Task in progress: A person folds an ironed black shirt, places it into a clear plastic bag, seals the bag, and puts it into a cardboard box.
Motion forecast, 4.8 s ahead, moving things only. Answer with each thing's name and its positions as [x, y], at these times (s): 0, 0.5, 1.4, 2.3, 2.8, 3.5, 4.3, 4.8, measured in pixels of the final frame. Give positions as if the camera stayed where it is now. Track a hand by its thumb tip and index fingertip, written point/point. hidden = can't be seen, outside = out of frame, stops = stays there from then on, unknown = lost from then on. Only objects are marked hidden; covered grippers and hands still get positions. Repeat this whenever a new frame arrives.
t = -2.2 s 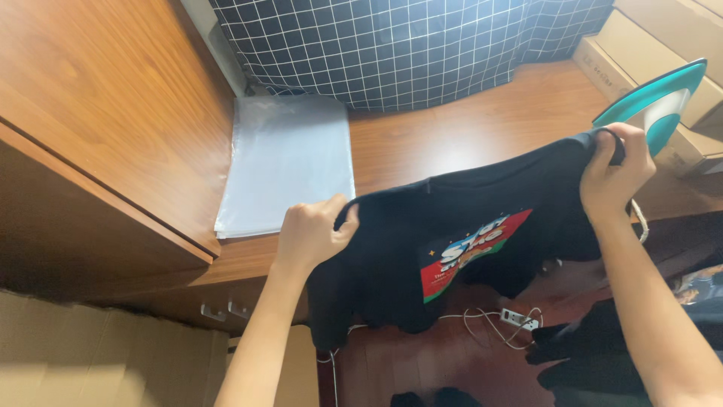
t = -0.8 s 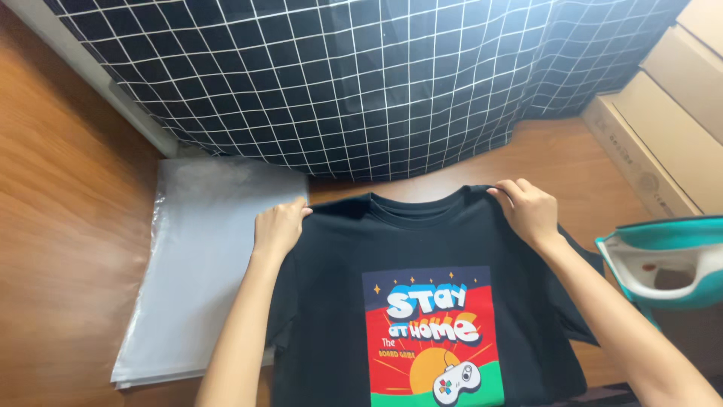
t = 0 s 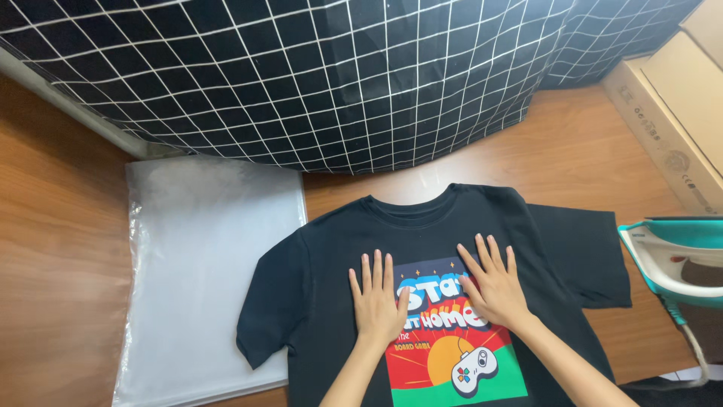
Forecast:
black printed T-shirt: [447, 328] [438, 275] [435, 274] [445, 268] stops
teal and white iron: [680, 262] [680, 262] [680, 262] [680, 262] [680, 262] [680, 262] outside [644, 282]
left hand: [408, 288]/[390, 256] [395, 235]/[380, 212] [237, 275]/[241, 247] [387, 273]/[376, 243] [391, 269]/[378, 242] [370, 291]/[362, 263] [368, 293]/[359, 264] [353, 279]/[349, 261]
right hand: [461, 277]/[458, 248] [448, 228]/[445, 199] [535, 204]/[537, 183] [535, 202]/[539, 180] [535, 207]/[539, 184] [581, 277]/[574, 255] [713, 267]/outside [671, 244]/[659, 250]

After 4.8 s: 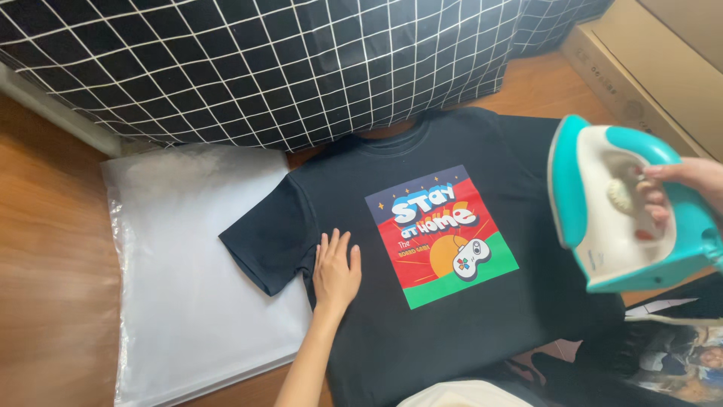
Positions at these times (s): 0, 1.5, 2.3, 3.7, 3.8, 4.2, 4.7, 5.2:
teal and white iron: [627, 207] [349, 230] [355, 207] [358, 201] [354, 211] [370, 217] [456, 197] [466, 157]
left hand: [354, 249]/[348, 233] [289, 213]/[277, 195] [290, 215]/[278, 195] [287, 215]/[275, 197] [288, 215]/[276, 197] [287, 214]/[275, 196] [288, 216]/[275, 198] [373, 201]/[359, 178]
right hand: [645, 171]/[635, 180] [337, 216]/[341, 220] [338, 185]/[345, 194] [342, 178]/[346, 186] [336, 193]/[342, 201] [351, 204]/[358, 211] [447, 175]/[452, 184] [462, 125]/[461, 133]

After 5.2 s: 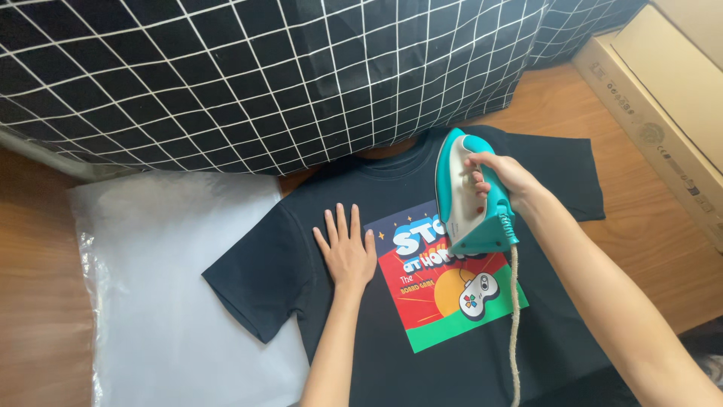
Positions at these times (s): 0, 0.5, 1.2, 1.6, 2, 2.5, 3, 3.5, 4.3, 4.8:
teal and white iron: [473, 194] [489, 201] [500, 211] [467, 201] [509, 207] [560, 286] [535, 295] [584, 288] [588, 323] [545, 329]
right hand: [469, 158]/[467, 165] [493, 160]/[491, 166] [500, 174]/[497, 180] [458, 166]/[458, 175] [509, 170]/[505, 178] [554, 264]/[548, 274] [534, 271]/[531, 278] [585, 259]/[570, 265] [594, 301]/[580, 308] [549, 330]/[546, 327]

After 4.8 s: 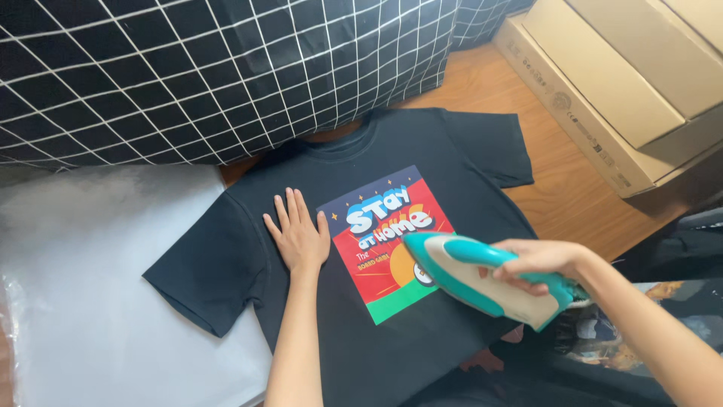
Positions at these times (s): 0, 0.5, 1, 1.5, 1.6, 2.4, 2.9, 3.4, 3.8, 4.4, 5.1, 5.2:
teal and white iron: [490, 278] [495, 232] [522, 232] [586, 169] [574, 157] [520, 124] [537, 156] [511, 135] [552, 168] [529, 125] [513, 133] [516, 125]
right hand: [493, 278]/[491, 277] [490, 212]/[494, 221] [515, 224]/[518, 229] [583, 157]/[582, 162] [569, 146]/[585, 149] [511, 108]/[512, 117] [536, 148]/[538, 153] [505, 119]/[513, 125] [555, 159]/[548, 167] [521, 109]/[539, 112] [508, 112]/[502, 123] [510, 104]/[507, 113]

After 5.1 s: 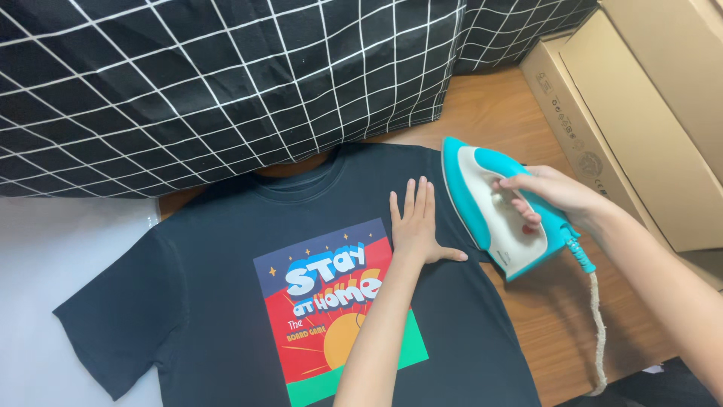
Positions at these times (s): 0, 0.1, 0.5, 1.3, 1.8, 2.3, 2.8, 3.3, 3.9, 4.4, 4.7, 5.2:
teal and white iron: [503, 208] [510, 198] [556, 240] [513, 213] [428, 275] [424, 263] [500, 404] [462, 312] outside [442, 329] [422, 369] outside
left hand: [467, 258]/[428, 184] [467, 258]/[428, 185] [468, 258]/[429, 184] [427, 242]/[407, 203] [351, 256]/[345, 232] [344, 277]/[333, 248] [344, 280]/[332, 248] [365, 270]/[360, 241] [371, 272]/[364, 241] [317, 290]/[316, 259] [309, 291]/[308, 262] [282, 290]/[282, 259]
right hand: [500, 182]/[494, 190] [507, 171]/[502, 179] [559, 220]/[548, 225] [508, 174]/[506, 185] [422, 249]/[425, 260] [410, 240]/[415, 246] outside [481, 321]/[475, 311] outside [438, 322]/[443, 319] [445, 389]/[435, 372] outside

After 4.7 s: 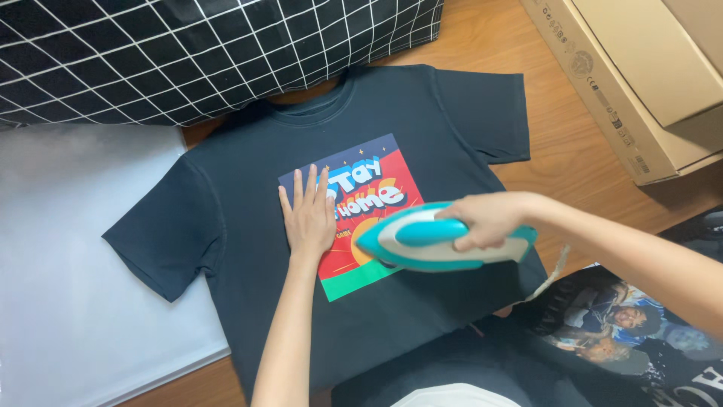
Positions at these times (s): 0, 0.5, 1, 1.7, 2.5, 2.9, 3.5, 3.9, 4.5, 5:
teal and white iron: [441, 237] [436, 293] [353, 237] [360, 303] [314, 375] [190, 326] [155, 263] [161, 264] [156, 259] [131, 278]
left hand: [330, 197]/[326, 172] [306, 196]/[303, 169] [267, 200]/[266, 178] [227, 196]/[243, 180] [185, 208]/[207, 191] [169, 254]/[131, 217] [133, 247]/[123, 223] [128, 247]/[121, 230] [105, 251]/[102, 231] [102, 253]/[96, 232]
right hand: [463, 246]/[452, 241] [441, 299]/[448, 297] [358, 240]/[362, 236] [353, 302]/[366, 305] [322, 400]/[336, 375] [171, 310]/[184, 315] [116, 241]/[137, 247] [123, 232]/[149, 241] [119, 225]/[146, 232] [88, 254]/[118, 260]

